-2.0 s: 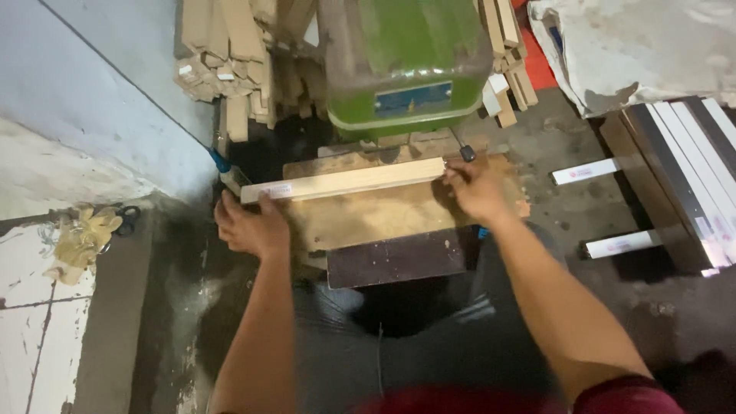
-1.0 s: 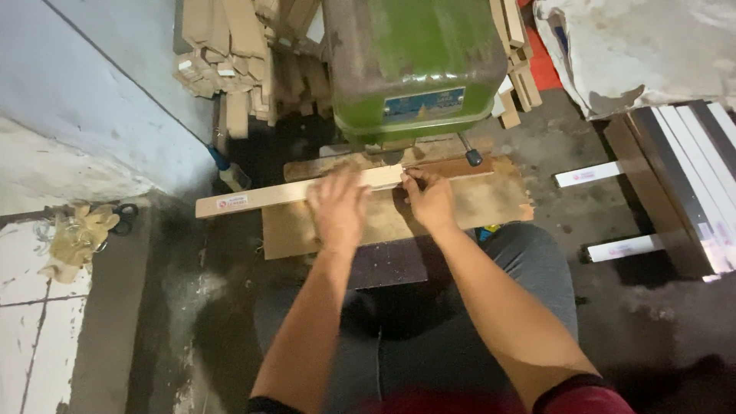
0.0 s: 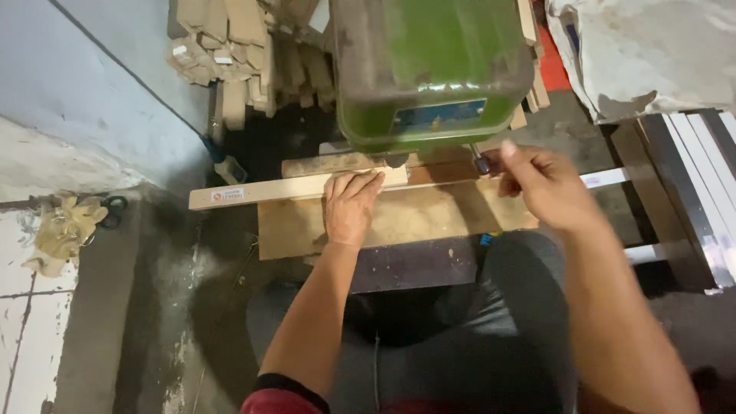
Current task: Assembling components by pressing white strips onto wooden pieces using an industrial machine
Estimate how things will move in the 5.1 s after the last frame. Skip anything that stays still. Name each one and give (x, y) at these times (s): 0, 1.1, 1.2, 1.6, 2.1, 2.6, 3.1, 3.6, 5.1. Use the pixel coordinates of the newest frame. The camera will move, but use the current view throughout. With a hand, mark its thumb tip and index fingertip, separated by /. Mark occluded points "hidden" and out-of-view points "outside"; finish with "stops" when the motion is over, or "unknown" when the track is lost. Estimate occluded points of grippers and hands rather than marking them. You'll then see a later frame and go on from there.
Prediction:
light wooden strip with sticker: (299, 187) (299, 187) (296, 186) (295, 189) (296, 188) (298, 187) (297, 187) (298, 188) (438, 181)
drill press feed handle with black knobs: (480, 162) (465, 159) (522, 103) (497, 141) (497, 142) (526, 86) (502, 116) (484, 144) (480, 154)
left hand: (379, 187)/(384, 177) (373, 187)/(383, 174) (372, 188)/(382, 174) (379, 189)/(374, 176) (379, 188)/(374, 176) (375, 189)/(375, 177) (376, 189)/(376, 176) (368, 196)/(374, 178) (357, 197)/(347, 184)
right hand: (499, 148)/(483, 165) (517, 86)/(517, 50) (519, 118)/(520, 84) (503, 161)/(501, 140) (503, 160)/(501, 140) (525, 92)/(527, 76) (512, 69)/(498, 64) (476, 138)/(472, 115) (553, 160)/(559, 167)

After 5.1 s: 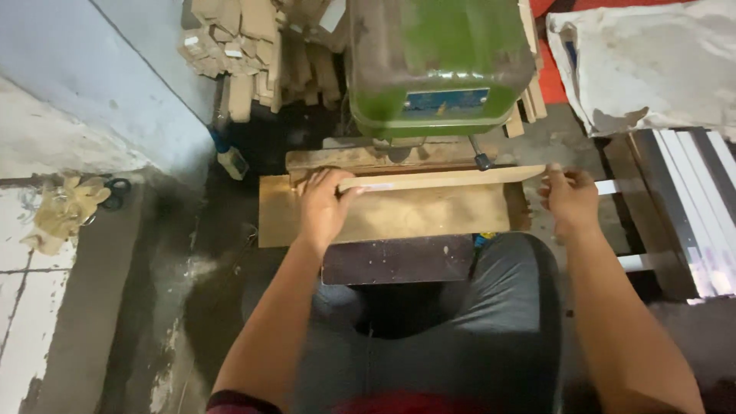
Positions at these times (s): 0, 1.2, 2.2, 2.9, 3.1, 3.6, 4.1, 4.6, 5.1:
light wooden strip with sticker: (439, 179) (457, 168) (431, 174) (326, 176) (324, 176) (325, 176) (325, 176) (325, 176) (325, 185)
left hand: (362, 190)/(352, 177) (378, 177)/(376, 163) (348, 182)/(352, 172) (355, 177)/(351, 158) (385, 180)/(381, 163) (384, 177)/(383, 162) (386, 176)/(384, 164) (385, 177)/(384, 164) (372, 190)/(389, 179)
right hand: (551, 166)/(556, 174) (472, 155)/(478, 162) (534, 180)/(531, 163) (424, 180)/(429, 163) (423, 180)/(428, 163) (452, 173)/(453, 167) (468, 151)/(469, 158) (474, 153)/(477, 154) (533, 232)/(520, 215)

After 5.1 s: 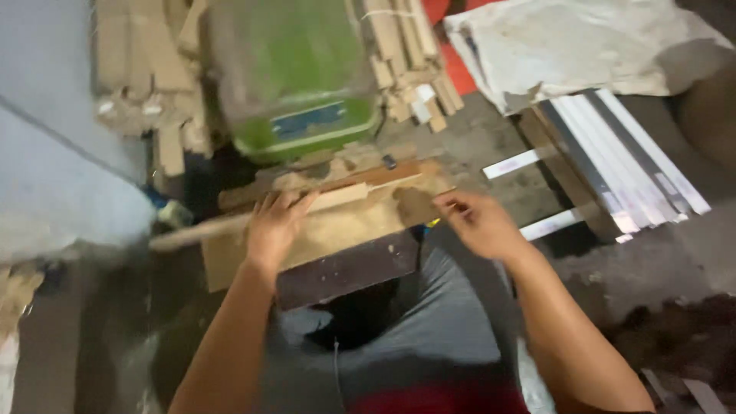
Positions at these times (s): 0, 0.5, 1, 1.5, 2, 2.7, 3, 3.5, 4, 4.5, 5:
light wooden strip with sticker: (260, 215) (244, 234) outside hidden outside outside outside outside hidden hidden hidden
left hand: (302, 210)/(315, 195) (346, 292)/(393, 265) outside outside outside outside outside outside (665, 213)/(652, 209) (551, 214)/(546, 214) (544, 220)/(537, 220)
right hand: (445, 213)/(431, 200) (429, 301)/(438, 279) outside outside outside outside outside unknown

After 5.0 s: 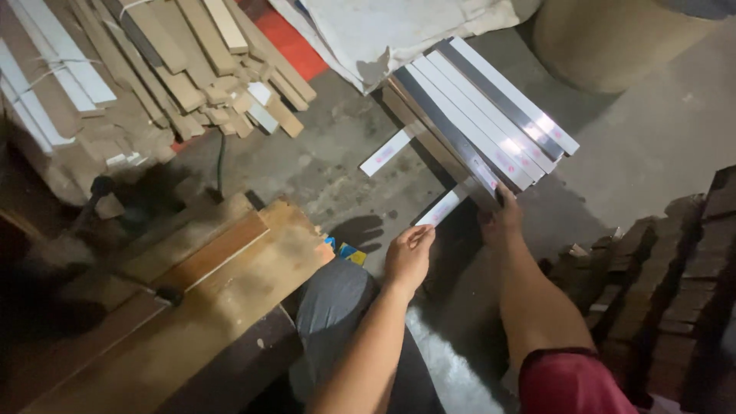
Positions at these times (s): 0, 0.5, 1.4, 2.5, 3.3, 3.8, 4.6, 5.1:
black strip with sticker: (449, 133) (421, 160) (397, 168) (380, 250) (155, 291) (153, 286) (140, 299) (137, 301)
small stack of wooden strips: (437, 145) (410, 166) (388, 176) (359, 223) stops
drill press feed handle with black knobs: (164, 293) (164, 293) (164, 293) (164, 293) (164, 293) (164, 293) (164, 293) (149, 289)
left hand: (433, 230)/(429, 227) (434, 231)/(423, 222) (444, 237)/(426, 224) (307, 333)/(322, 300) outside outside outside (105, 349)/(96, 333)
right hand: (494, 183)/(493, 181) (453, 222)/(452, 226) (447, 224)/(458, 210) (418, 215)/(416, 213) (257, 223)/(271, 216) (260, 219)/(263, 211) (257, 217)/(263, 213) (150, 292)/(181, 309)

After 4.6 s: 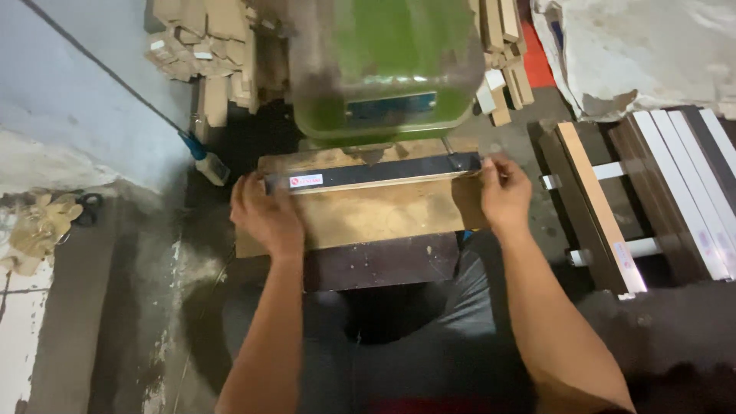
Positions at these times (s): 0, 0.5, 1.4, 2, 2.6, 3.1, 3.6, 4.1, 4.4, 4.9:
black strip with sticker: (374, 173) (370, 172) (371, 172) (366, 172) (368, 169) (373, 170) (365, 172) (372, 169) (382, 172) (418, 168)
drill press feed handle with black knobs: (453, 159) (445, 155) (481, 109) (461, 138) (463, 132) (492, 69) (452, 154) stops
left hand: (279, 182)/(257, 172) (354, 187)/(354, 174) (352, 186)/(350, 171) (352, 186)/(348, 171) (350, 185)/(349, 171) (350, 183)/(350, 171) (353, 185)/(352, 172) (275, 189)/(265, 185) (277, 190)/(269, 187) (313, 183)/(311, 178)
right hand: (490, 160)/(490, 160) (453, 155)/(452, 180) (474, 110)/(468, 72) (463, 156)/(461, 136) (468, 135)/(464, 123) (487, 46)/(481, 38) (475, 163)/(461, 167) (483, 160)/(481, 161) (493, 164)/(491, 166) (524, 163)/(524, 161)

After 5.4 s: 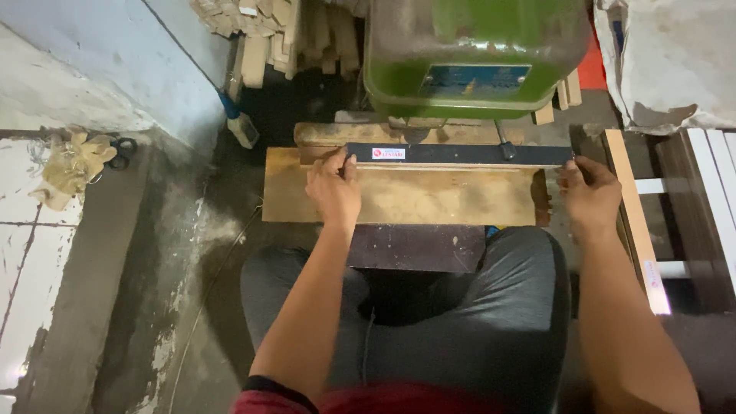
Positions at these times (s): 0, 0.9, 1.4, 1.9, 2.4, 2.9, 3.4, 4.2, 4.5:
black strip with sticker: (460, 154) (455, 155) (451, 156) (455, 158) (456, 157) (457, 156) (455, 158) (459, 157) (498, 161)
drill press feed handle with black knobs: (506, 147) (489, 136) (500, 152) (532, 128) (530, 129) (538, 119) (518, 142) (496, 147) (496, 147)
left hand: (352, 159)/(347, 152) (397, 167)/(393, 153) (395, 169)/(392, 155) (398, 168)/(390, 154) (397, 166)/(389, 153) (395, 169)/(391, 156) (393, 165)/(392, 154) (352, 157)/(348, 153) (379, 165)/(382, 160)
right hand: (570, 163)/(571, 159) (480, 127)/(486, 131) (540, 34)/outside (533, 152)/(540, 119) (532, 153)/(538, 122) (542, 128)/(540, 109) (555, 21)/(558, 19) (574, 157)/(572, 158) (611, 164)/(608, 161)

